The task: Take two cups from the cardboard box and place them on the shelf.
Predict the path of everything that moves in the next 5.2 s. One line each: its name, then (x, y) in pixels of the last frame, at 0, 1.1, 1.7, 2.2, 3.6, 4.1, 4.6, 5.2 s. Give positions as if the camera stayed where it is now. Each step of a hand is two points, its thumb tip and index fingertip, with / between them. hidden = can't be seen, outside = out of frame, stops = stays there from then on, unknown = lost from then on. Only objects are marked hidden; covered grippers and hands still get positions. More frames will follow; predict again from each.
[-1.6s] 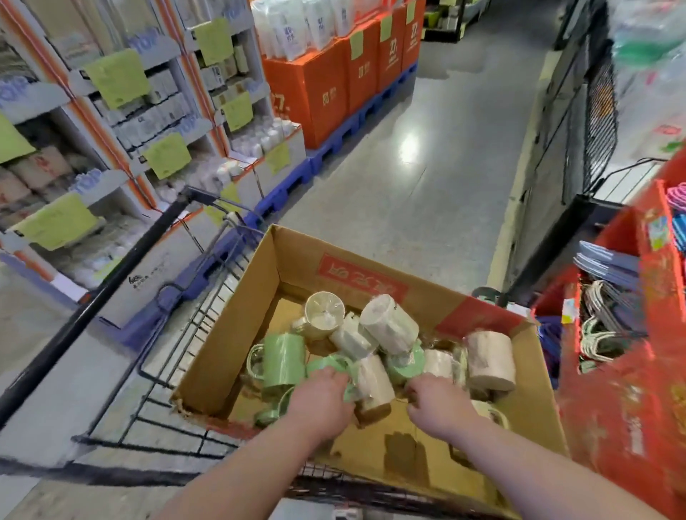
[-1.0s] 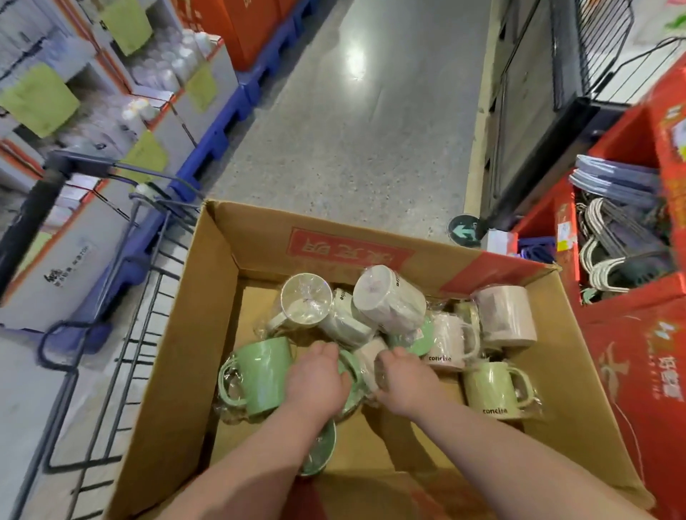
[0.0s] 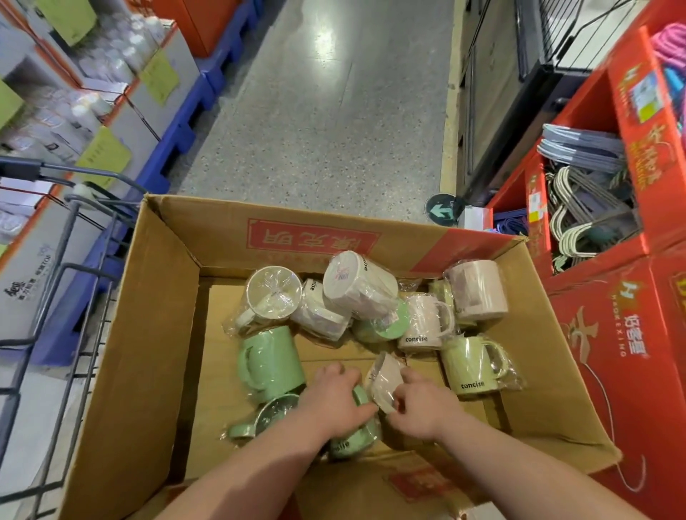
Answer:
green plastic-wrapped mug: (355, 431) (369, 394) (412, 385) (491, 450) hidden hidden hidden hidden
pale pink plastic-wrapped mug: (386, 383) (423, 389) (468, 376) (529, 413) hidden hidden outside outside
left hand: (377, 402)/(359, 378) (360, 387)/(345, 368) (396, 362)/(380, 370) (453, 392)/(440, 392) outside outside outside outside
right hand: (386, 411)/(395, 400) (439, 404)/(447, 388) (501, 387)/(499, 384) (582, 445)/(584, 450) unknown

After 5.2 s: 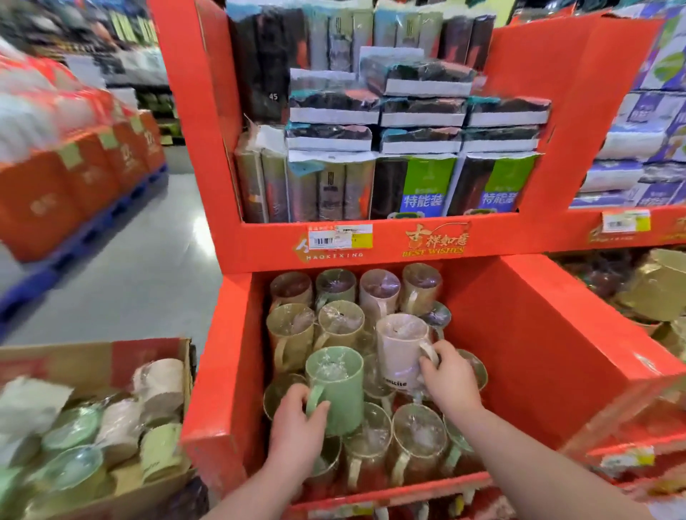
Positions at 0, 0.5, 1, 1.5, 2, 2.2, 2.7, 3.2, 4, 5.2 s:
green plastic-wrapped mug: (337, 388) (341, 379) (340, 376) (333, 382) (334, 382) (340, 379) (395, 364) (434, 340) (424, 324) (432, 330)
pale pink plastic-wrapped mug: (402, 350) (404, 326) (388, 327) stops
left hand: (322, 400)/(318, 406) (329, 393)/(324, 400) (327, 390)/(322, 399) (320, 396)/(314, 405) (320, 394)/(315, 402) (327, 393)/(320, 403) (381, 382)/(375, 384) (408, 377)/(392, 361) (384, 428)/(366, 394) (357, 487)/(337, 444)
right hand: (424, 358)/(426, 362) (421, 333)/(424, 338) (396, 356)/(390, 345) (391, 337)/(395, 314) (379, 335)/(396, 315) (382, 336)/(397, 310) (390, 352)/(389, 317) (430, 350)/(448, 301) (428, 333)/(427, 293) (405, 404)/(390, 387)

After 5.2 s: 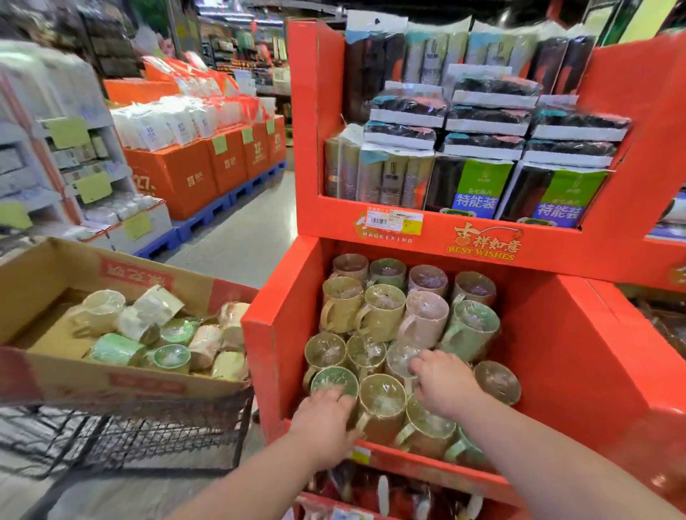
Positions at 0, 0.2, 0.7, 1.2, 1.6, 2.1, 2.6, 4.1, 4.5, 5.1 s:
green plastic-wrapped mug: (116, 351) (116, 351) (116, 351) (116, 351) (116, 351) (116, 351) (116, 351) (118, 342) (124, 346) (137, 355)
left hand: (358, 424)/(352, 391) (314, 459)/(311, 425) outside outside (21, 476)/(23, 453) (86, 381)/(83, 366) (111, 343)/(115, 335) (116, 344)/(130, 328) (121, 342)/(123, 340) (135, 346)/(136, 345)
right hand: (419, 377)/(410, 362) (382, 409)/(373, 391) (225, 501)/(222, 481) (121, 508)/(120, 500) (108, 407)/(103, 403) (153, 344)/(149, 343) (177, 334)/(176, 332) (143, 354)/(152, 347) (141, 366)/(152, 367) (182, 369)/(175, 365)

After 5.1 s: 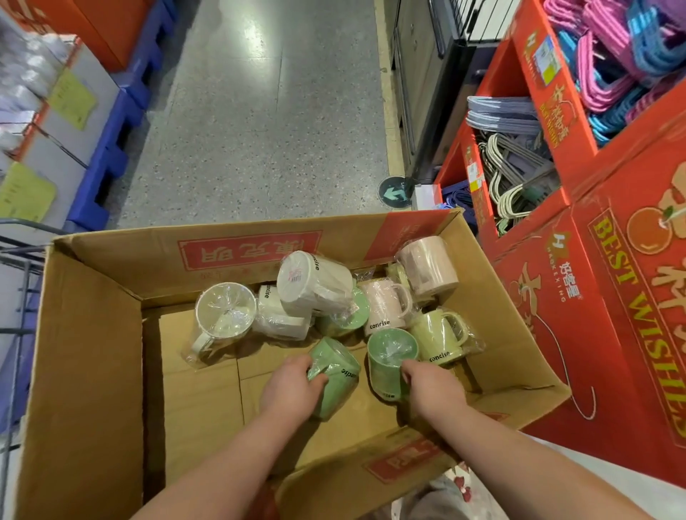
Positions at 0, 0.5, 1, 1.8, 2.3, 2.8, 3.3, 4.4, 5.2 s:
green plastic-wrapped mug: (333, 376) (350, 378) (383, 381) outside outside outside outside outside outside
green plastic-wrapped mug: (391, 363) (403, 355) (453, 357) outside outside outside outside outside outside
left hand: (325, 368)/(315, 358) (339, 361)/(331, 360) (368, 371)/(355, 368) outside outside outside outside outside outside
right hand: (423, 383)/(409, 380) (433, 354)/(431, 337) (479, 360)/(480, 348) (584, 516)/(587, 494) outside outside outside outside outside

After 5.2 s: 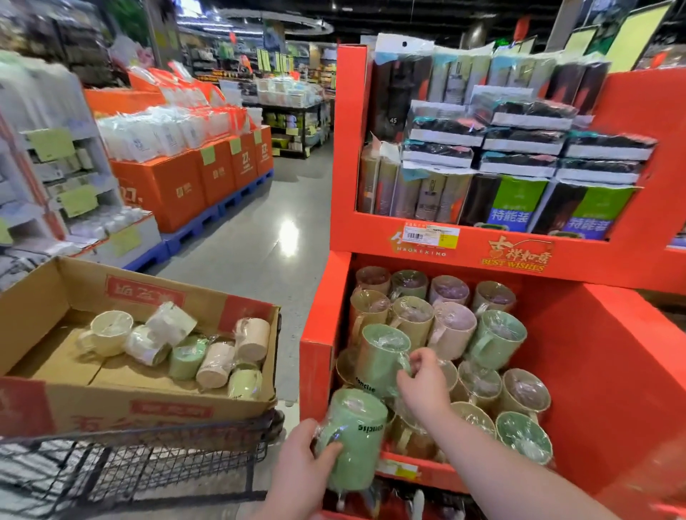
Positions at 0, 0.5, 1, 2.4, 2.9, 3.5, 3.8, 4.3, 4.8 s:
green plastic-wrapped mug: (354, 437) (359, 431) (362, 423) (427, 376) (444, 349) (437, 359) (440, 364) (432, 366) (410, 353)
green plastic-wrapped mug: (382, 359) (374, 359) (371, 354) (362, 347) stops
left hand: (337, 438)/(330, 433) (345, 440)/(344, 427) (351, 431)/(348, 425) (412, 367)/(405, 370) (436, 348)/(400, 322) (408, 357)/(404, 331) (410, 360)/(406, 352) (405, 366)/(382, 347) (392, 366)/(375, 330)
right hand: (403, 370)/(408, 356) (393, 356)/(389, 354) (382, 357)/(368, 332) (450, 344)/(437, 346) (464, 335)/(454, 340) (460, 321)/(451, 348) (457, 327)/(448, 329) (439, 379)/(438, 326) (426, 364)/(405, 320)

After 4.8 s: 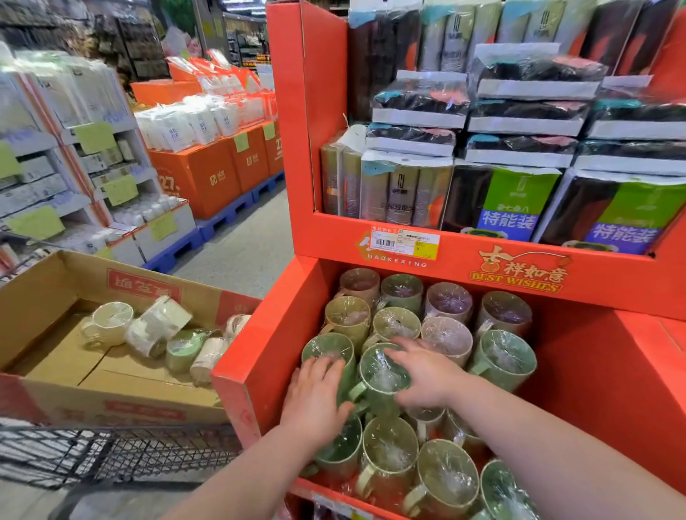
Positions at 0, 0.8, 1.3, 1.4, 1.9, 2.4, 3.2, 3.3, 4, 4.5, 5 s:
left hand: (354, 394)/(342, 349) (351, 402)/(344, 348) (350, 426)/(344, 384) (345, 441)/(339, 401) outside/(251, 505) outside outside (13, 434)/(11, 437) (135, 346)/(140, 342) (166, 314)/(173, 313) (168, 317)/(182, 311)
right hand: (396, 395)/(381, 338) (402, 394)/(381, 343) (386, 415)/(363, 385) (380, 425)/(356, 399) outside/(281, 502) outside (47, 434)/(51, 422) (75, 401)/(78, 392) (190, 346)/(195, 340) (218, 322)/(226, 318) (223, 320)/(241, 319)

